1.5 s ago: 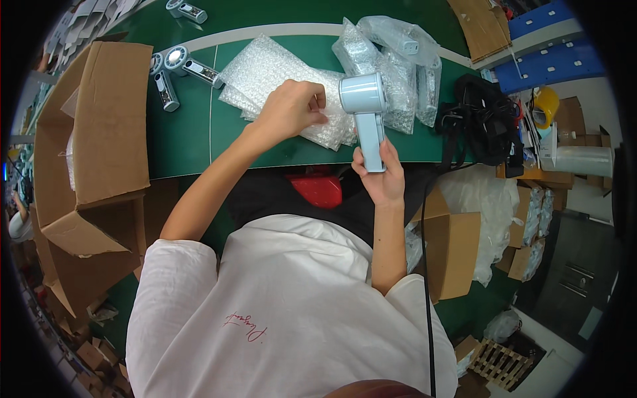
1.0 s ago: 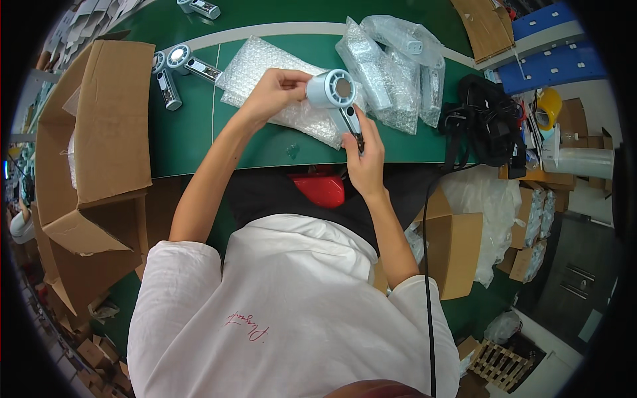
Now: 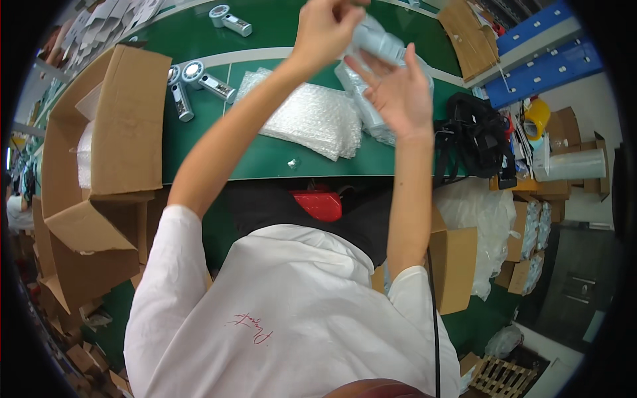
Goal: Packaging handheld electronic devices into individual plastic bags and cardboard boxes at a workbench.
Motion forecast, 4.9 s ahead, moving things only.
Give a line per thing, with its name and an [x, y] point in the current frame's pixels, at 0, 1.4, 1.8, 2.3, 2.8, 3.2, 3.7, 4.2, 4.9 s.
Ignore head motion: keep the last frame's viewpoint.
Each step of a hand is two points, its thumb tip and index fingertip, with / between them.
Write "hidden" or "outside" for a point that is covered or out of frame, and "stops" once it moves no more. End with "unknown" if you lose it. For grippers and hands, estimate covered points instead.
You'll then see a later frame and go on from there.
light blue handheld fan: [376, 45] [336, 66] stops
light blue handheld fan: [231, 21] outside [381, 82] [385, 111] [351, 114] [330, 114] [350, 106] [422, 238] [397, 296]
bubble wrap bag: [373, 45] [336, 70] stops
bubble wrap bag: [304, 114] [304, 114] [304, 114] [278, 106] [277, 112] [274, 113] [291, 49] [410, 188] [397, 267]
left hand: [356, 15]/[363, 6] [272, 20]/[276, 13] [313, 149]/[314, 133] [305, 132]/[310, 120] [301, 121]/[306, 113] [298, 112]/[302, 100] [347, 105]/[362, 93] [389, 267]/[385, 258] [385, 293]/[390, 284]
right hand: [404, 47]/[371, 46] [343, 92]/[352, 72] [344, 107]/[357, 84] [357, 139]/[370, 115] [349, 137]/[346, 125] [348, 127]/[345, 120] [361, 106]/[363, 96] [418, 265]/[444, 250] [374, 296]/[371, 290]

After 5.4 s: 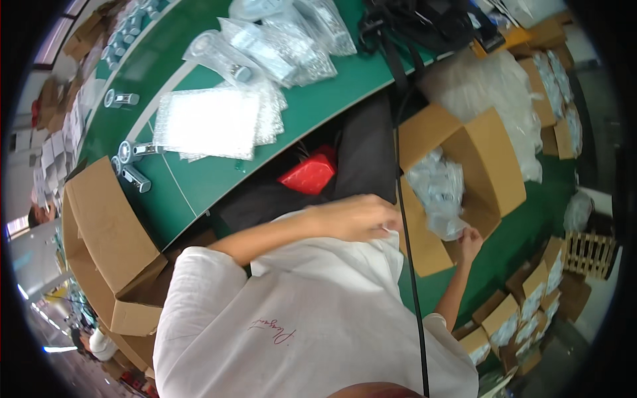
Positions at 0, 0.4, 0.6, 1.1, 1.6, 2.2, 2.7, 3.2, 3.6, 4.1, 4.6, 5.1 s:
light blue handheld fan: [446, 214] [452, 209] [462, 203] hidden hidden hidden hidden hidden hidden hidden hidden hidden
bubble wrap bag: [443, 204] [450, 204] [460, 203] hidden hidden hidden hidden hidden hidden hidden hidden hidden
bunch of bubble-wrapped fans: [274, 42] [274, 42] [274, 42] [269, 39] [230, 16] [296, 131] [378, 209] [425, 191] [447, 198] [446, 192] hidden hidden
bubble-wrapped fan bundle: [330, 25] [330, 25] [330, 25] [321, 18] [304, 11] [408, 222] [458, 214] [471, 215] hidden hidden hidden hidden
left hand: [381, 235]/[390, 230] [235, 58]/[271, 37] [241, 57]/[276, 34] [257, 47]/[278, 36] [226, 2]/outside [235, 106]/[266, 106] [360, 207]/[363, 211] [424, 208]/[428, 208] [438, 201]/[442, 199] [330, 210]/[341, 193] [174, 112]/[156, 97] [267, 119]/[258, 102]
right hand: [468, 227]/[465, 228] [446, 209]/[444, 210] [390, 189]/[389, 186] [316, 70]/[328, 49] [328, 4]/[337, 18] [440, 226]/[442, 235] [464, 213]/[460, 211] [438, 210]/[419, 191] [451, 206]/[444, 193] [436, 190]/[436, 184] [256, 145]/[234, 93] [284, 120]/[246, 89]

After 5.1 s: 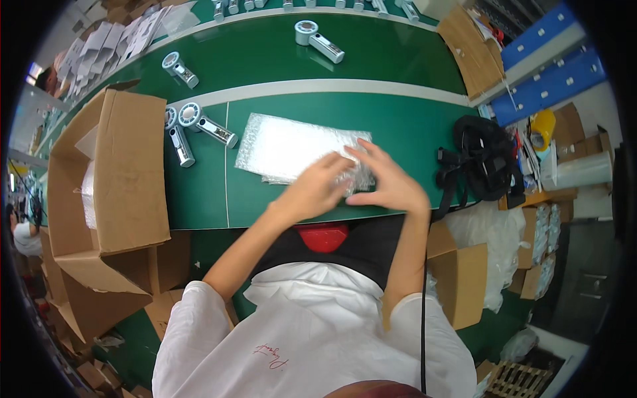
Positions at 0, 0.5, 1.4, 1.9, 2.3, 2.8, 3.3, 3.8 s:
light blue handheld fan: [318, 41] [340, 37] [436, 186] [374, 154] [359, 160] [435, 148] [450, 126] [427, 134]
bubble wrap bag: [299, 149] [307, 146] [309, 149] [304, 150] [305, 147] [423, 103] [439, 126] [422, 132]
left hand: [349, 188]/[352, 171] [362, 169]/[363, 162] [337, 169]/[338, 164] [335, 158]/[337, 152] [324, 138]/[319, 124] [412, 157]/[422, 156] [454, 81]/[459, 73] [320, 51]/[302, 48]
right hand: [357, 195]/[347, 151] [340, 51]/[354, 37] [427, 200]/[415, 187] [374, 183]/[384, 158] [374, 187]/[375, 161] [447, 174]/[429, 154] [483, 124]/[489, 114] [423, 159]/[427, 150]

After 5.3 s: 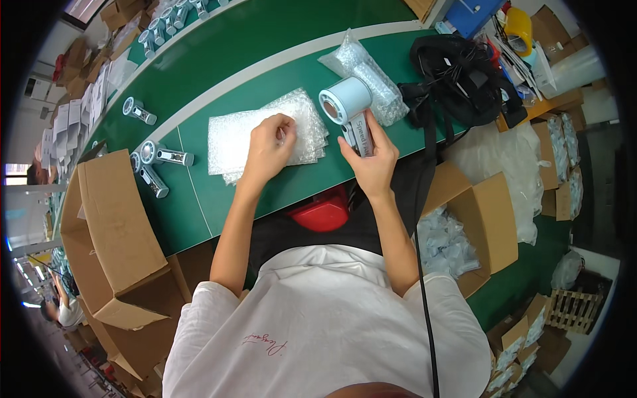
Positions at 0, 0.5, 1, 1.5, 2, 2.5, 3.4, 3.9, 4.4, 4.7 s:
light blue handheld fan: [351, 114] [335, 118] [300, 141] [273, 144] [345, 111] [335, 73] [356, 161] [350, 102] [348, 87] [348, 86]
light blue handheld fan: [139, 110] [139, 110] [139, 110] [139, 110] [139, 110] [139, 110] [139, 110] [139, 110] [187, 57] [217, 93]
bubble wrap bag: [254, 142] [253, 144] [253, 142] [252, 133] [303, 40] [333, 74] [360, 150] [351, 108] [350, 95] [353, 98]
left hand: [293, 134]/[289, 129] [293, 139]/[294, 131] [277, 126]/[274, 104] [278, 107]/[281, 92] [346, 109]/[352, 96] [300, 41]/[302, 27] [337, 112]/[343, 100] [282, 78]/[282, 60] [207, 54]/[209, 51] [224, 142]/[232, 117]
right hand: [346, 145]/[364, 111] [347, 144]/[361, 115] [344, 144]/[336, 128] [318, 132]/[321, 118] [384, 100]/[358, 94] [377, 65]/[369, 67] [428, 111]/[363, 113] [353, 130]/[349, 117] [361, 126]/[359, 114] [367, 134]/[367, 123]

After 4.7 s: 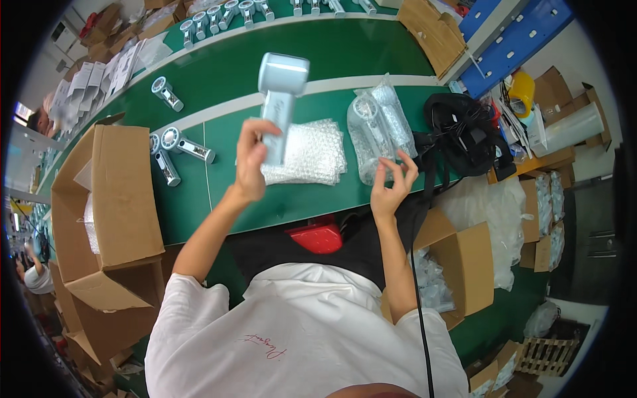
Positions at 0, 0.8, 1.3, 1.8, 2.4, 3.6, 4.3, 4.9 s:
light blue handheld fan: [279, 101] [376, 209] [328, 155] [311, 163] [332, 131] [357, 143] [348, 137] [348, 137]
light blue handheld fan: [167, 94] [167, 94] [167, 94] [167, 94] [167, 94] [225, 68] [374, 179] [378, 162]
bubble wrap bag: [304, 152] [276, 153] [274, 156] [265, 159] [357, 124] [357, 143] [348, 139] [348, 139]
left hand: [262, 147]/[274, 126] [322, 160]/[320, 151] [303, 154]/[308, 138] [302, 134]/[308, 119] [363, 92]/[372, 76] [240, 75]/[240, 74] [340, 182]/[336, 167] [312, 166]/[308, 157]
right hand: [377, 169]/[379, 160] [371, 221]/[361, 204] [341, 177]/[349, 154] [333, 179]/[334, 151] [444, 140]/[402, 124] [354, 164]/[354, 151] [383, 178]/[363, 160] [356, 197]/[364, 166]

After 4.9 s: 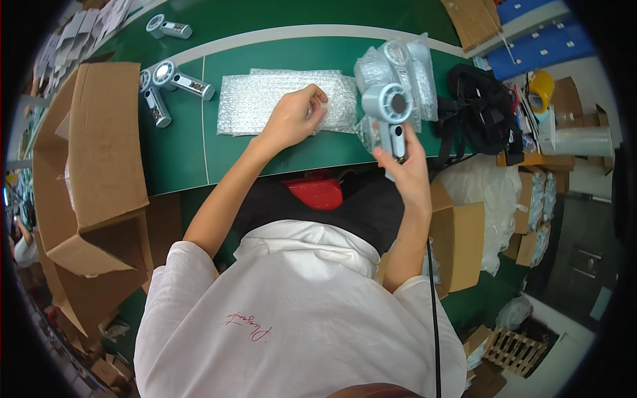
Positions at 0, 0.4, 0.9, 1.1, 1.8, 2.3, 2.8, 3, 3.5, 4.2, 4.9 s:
light blue handheld fan: [391, 119] [330, 99] [324, 110] [345, 117] [396, 80] [359, 125] [338, 170] [334, 191] [294, 167] [358, 59] [343, 70]
light blue handheld fan: [169, 27] [169, 27] [169, 27] [169, 27] [169, 27] [169, 27] [169, 27] [169, 27] [169, 27] outside [341, 118]
bubble wrap bag: [284, 103] [268, 106] [258, 101] [268, 79] [380, 76] [356, 114] [348, 166] [347, 184] [282, 162] [356, 58] [336, 64]
left hand: [323, 114]/[319, 103] [306, 100]/[310, 89] [314, 85]/[324, 79] [341, 101]/[352, 95] [368, 36]/[373, 13] [355, 123]/[357, 106] [325, 150]/[317, 130] [319, 151]/[313, 129] [363, 213]/[373, 193] [285, 2]/[274, 3] [326, 168]/[334, 145]
right hand: [372, 152]/[383, 120] [343, 123]/[349, 96] [340, 135]/[341, 108] [354, 133]/[359, 108] [436, 110]/[434, 93] [428, 112]/[425, 120] [407, 133]/[408, 146] [443, 165]/[435, 176] [374, 157]/[333, 161] [354, 92]/[349, 83] [349, 118]/[332, 96]

